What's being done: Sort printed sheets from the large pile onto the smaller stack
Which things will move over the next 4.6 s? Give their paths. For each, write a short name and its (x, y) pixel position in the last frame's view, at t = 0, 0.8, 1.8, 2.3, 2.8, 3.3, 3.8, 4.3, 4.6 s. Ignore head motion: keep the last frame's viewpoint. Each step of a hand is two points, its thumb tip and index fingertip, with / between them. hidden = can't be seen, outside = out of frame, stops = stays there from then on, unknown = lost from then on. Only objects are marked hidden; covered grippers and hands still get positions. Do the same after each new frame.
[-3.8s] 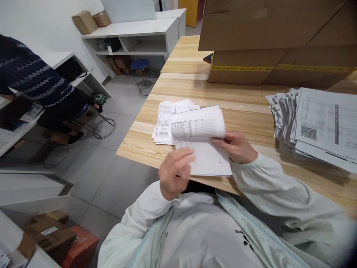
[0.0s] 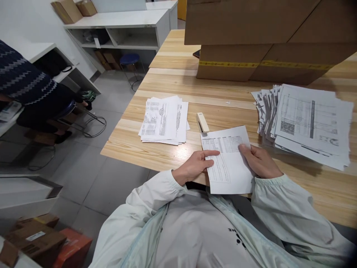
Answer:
printed sheets with tables: (228, 160) (221, 169) (234, 155) (258, 138) (284, 118) stops
printed sheets with oval stamp: (163, 119) (163, 119) (163, 119) (163, 119) (163, 119) (163, 119) (159, 118) (159, 119) (153, 117)
left hand: (219, 164)/(222, 154) (214, 161)/(220, 151) (206, 180)/(226, 191) (181, 157)/(188, 153) (171, 145)/(172, 136) (173, 145)/(172, 138) (168, 138)/(168, 133) (170, 137)/(172, 138) (170, 135)/(165, 134)
right hand: (237, 145)/(240, 156) (190, 111)/(188, 112) (281, 165)/(275, 161) unknown

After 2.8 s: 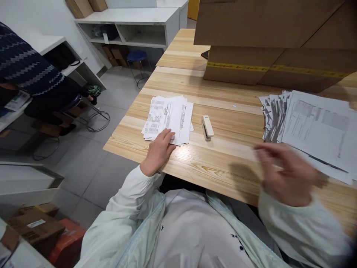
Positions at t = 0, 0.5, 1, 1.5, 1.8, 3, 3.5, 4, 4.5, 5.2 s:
printed sheets with oval stamp: (167, 118) (167, 118) (163, 117) (164, 118) (158, 115) (165, 116) (164, 118) (165, 119) (162, 117) (167, 119)
left hand: (173, 144)/(175, 135) (175, 144)/(175, 137) (171, 137)/(171, 132) (173, 137)/(175, 137) (174, 134)/(168, 133) (175, 136)/(170, 131) (168, 133)/(169, 131) (166, 132)/(170, 135) (169, 133)/(169, 133) (163, 134)/(162, 136)
right hand: (238, 156)/(236, 150) (190, 137)/(188, 134) (181, 129)/(182, 125) (178, 124)/(175, 129) (173, 135)/(170, 132) (172, 132)/(173, 135) (173, 131)/(172, 133) (172, 135)/(171, 134) (168, 149)/(169, 133) (173, 139)/(174, 129)

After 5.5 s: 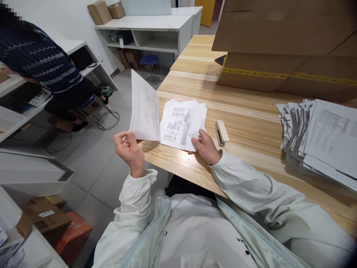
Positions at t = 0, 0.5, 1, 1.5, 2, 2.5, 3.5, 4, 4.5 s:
printed sheets with oval stamp: (177, 125) (180, 126) (185, 124) (183, 125) (189, 130) (220, 155) (229, 163) (208, 163) (193, 157)
left hand: (133, 131)/(132, 136) (132, 127)/(132, 129) (191, 145)/(191, 148) (179, 143)/(180, 145) (191, 155)/(192, 155) (192, 147)/(188, 134) (177, 119)/(170, 106) (197, 161)/(191, 142) (205, 166)/(196, 152)
right hand: (189, 140)/(189, 133) (192, 142)/(189, 133) (191, 143)/(191, 128) (193, 145)/(197, 123) (192, 136)/(193, 139) (228, 163)/(225, 159) (242, 160)/(233, 158) (222, 161)/(213, 153) (201, 171)/(202, 146)

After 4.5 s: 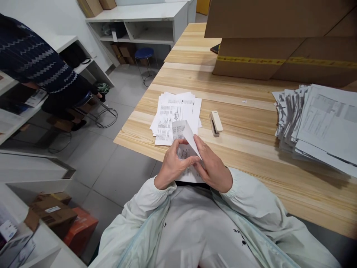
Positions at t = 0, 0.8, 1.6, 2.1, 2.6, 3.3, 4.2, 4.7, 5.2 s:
printed sheets with oval stamp: (186, 147) (187, 148) (279, 159) (275, 156) (205, 151) (210, 172) (244, 152) (236, 145) (254, 171)
left hand: (198, 155)/(189, 142) (195, 152)/(189, 143) (184, 148)/(181, 136) (177, 139)/(178, 140) (195, 177)/(200, 177) (193, 191)/(192, 191) (218, 151)/(212, 140) (221, 144)/(213, 141) (232, 157)/(232, 145)
right hand: (194, 160)/(193, 136) (188, 163)/(193, 136) (246, 130)/(242, 146) (239, 133)/(235, 147) unknown

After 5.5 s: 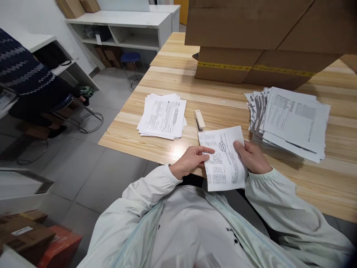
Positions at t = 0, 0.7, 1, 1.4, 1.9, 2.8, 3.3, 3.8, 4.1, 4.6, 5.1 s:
printed sheets with oval stamp: (223, 158) (219, 161) (219, 163) (197, 158) (348, 89) (287, 117) stops
left hand: (210, 158)/(215, 153) (205, 151)/(209, 143) (205, 150)/(210, 142) (184, 165)/(190, 157) (170, 139)/(173, 133) (173, 145)/(170, 137) (163, 134)/(165, 137) (167, 128)/(168, 132) (169, 127)/(169, 131) (172, 130)/(169, 132) (166, 130)/(164, 130)
right hand: (232, 142)/(234, 151) (191, 101)/(188, 98) (185, 107)/(185, 99) (231, 147)/(223, 139) outside/(347, 121) (186, 134)/(185, 132) (180, 131)/(181, 128) (173, 122)/(176, 130) (174, 123)/(173, 129) (171, 131)/(172, 127) (173, 131)/(176, 120)

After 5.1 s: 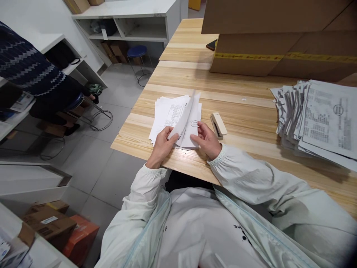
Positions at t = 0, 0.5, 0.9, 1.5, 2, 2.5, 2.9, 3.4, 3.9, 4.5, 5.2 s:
printed sheets with dense text: (185, 119) (177, 120) (181, 119) (184, 122) (185, 118) (204, 161) (207, 163) (197, 156) (236, 161) (339, 251) (299, 182)
left hand: (181, 134)/(178, 134) (181, 139)/(179, 143) (178, 142)/(179, 146) (177, 138)/(176, 143) (165, 135)/(169, 140) (175, 144)/(190, 142) (171, 155)/(195, 149) (176, 149)/(189, 144) (187, 151)/(199, 145) (257, 200)/(263, 182) (234, 170)/(231, 164)
right hand: (188, 136)/(190, 122) (189, 137)/(185, 128) (190, 133)/(186, 124) (192, 132)/(198, 114) (192, 129)/(191, 130) (219, 160)/(215, 161) (230, 158)/(224, 164) outside/(301, 158) (256, 157)/(254, 172) (298, 205)/(272, 177) (267, 172)/(276, 172)

